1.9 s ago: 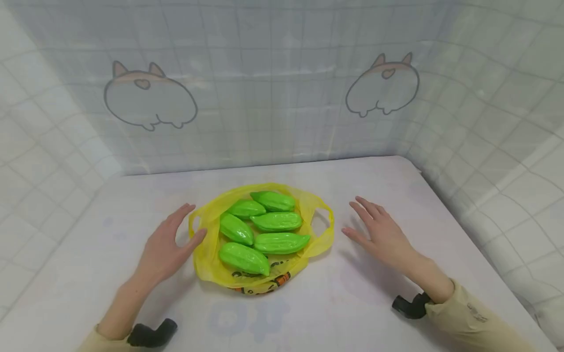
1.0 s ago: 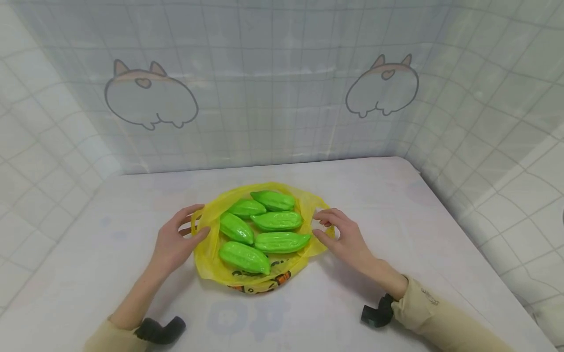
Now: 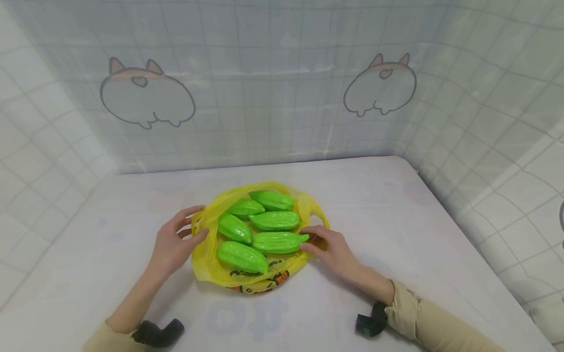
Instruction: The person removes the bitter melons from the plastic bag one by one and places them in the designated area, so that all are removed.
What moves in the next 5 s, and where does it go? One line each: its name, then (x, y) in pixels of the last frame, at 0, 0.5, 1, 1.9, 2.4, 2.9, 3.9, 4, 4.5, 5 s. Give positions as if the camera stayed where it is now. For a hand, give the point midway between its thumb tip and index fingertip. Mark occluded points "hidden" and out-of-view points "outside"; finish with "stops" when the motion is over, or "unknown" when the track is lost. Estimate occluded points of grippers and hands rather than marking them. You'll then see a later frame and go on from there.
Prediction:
green bitter melon: (279, 242) (281, 242) (286, 235) (304, 221) (319, 211) (340, 201) (349, 199) stops
right hand: (293, 243) (295, 241) (301, 235) (318, 220) (333, 209) (353, 200) (365, 196) stops

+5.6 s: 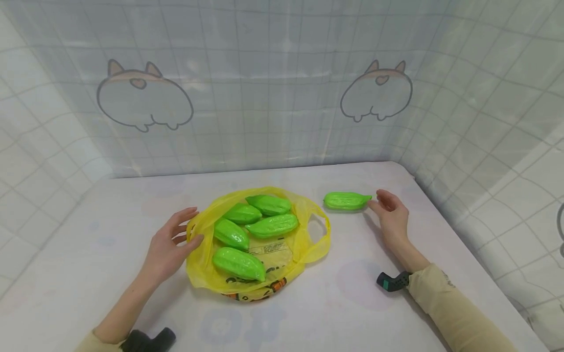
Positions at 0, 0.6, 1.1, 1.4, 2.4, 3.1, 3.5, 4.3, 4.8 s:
green bitter melon: (274, 226) (274, 226) (274, 226) (274, 226) (272, 226) (272, 226) (274, 224) (284, 218) (298, 218)
right hand: (368, 196) (343, 203) (314, 217) (303, 218) (284, 221) (284, 224) (286, 222) (296, 218) (312, 220)

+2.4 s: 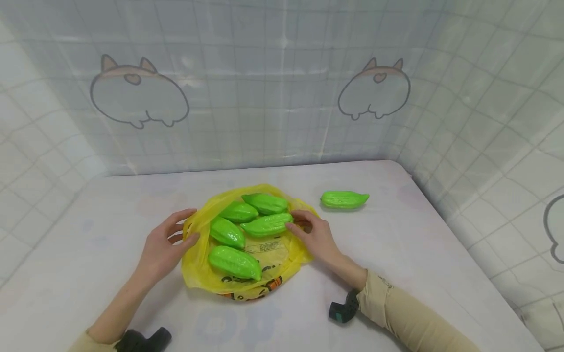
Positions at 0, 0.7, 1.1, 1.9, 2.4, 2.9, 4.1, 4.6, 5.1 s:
green bitter melon: (268, 225) (268, 225) (270, 223) (280, 217) (294, 217) (309, 217) (346, 213) stops
right hand: (281, 220) (280, 223) (283, 221) (292, 217) (309, 219) (323, 218) (361, 215) (364, 217) (362, 219)

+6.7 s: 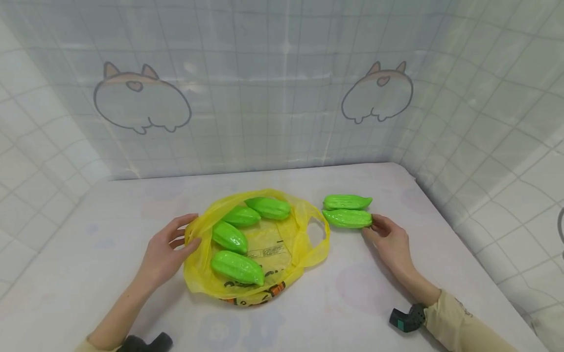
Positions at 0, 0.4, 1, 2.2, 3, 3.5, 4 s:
right hand: (363, 224) (363, 222) (368, 217) (332, 224) (303, 229) (289, 225) (283, 216)

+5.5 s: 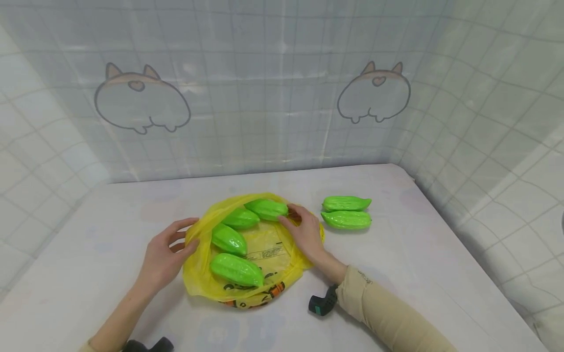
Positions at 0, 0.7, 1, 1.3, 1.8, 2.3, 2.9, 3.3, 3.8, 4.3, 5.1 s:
green bitter melon: (267, 209) (267, 209) (268, 209) (268, 208) (270, 205) (267, 205) (268, 210) (272, 213) (283, 217) (308, 219) (356, 230)
right hand: (275, 212) (274, 212) (276, 211) (278, 209) (281, 207) (280, 206) (281, 209) (286, 212) (298, 216) (323, 222) (372, 234)

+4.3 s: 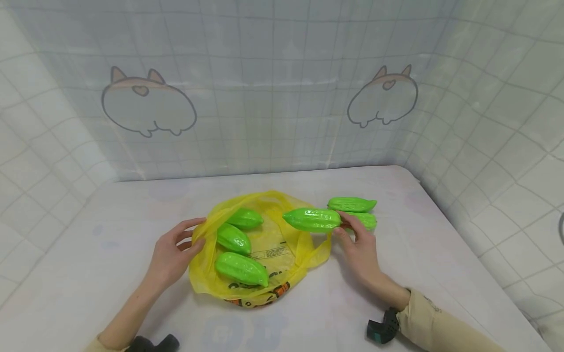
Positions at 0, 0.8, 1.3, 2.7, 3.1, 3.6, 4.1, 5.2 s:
green bitter melon: (313, 220) (361, 231) (364, 233) (360, 237) stops
right hand: (328, 222) (377, 235) (382, 237) (377, 239) stops

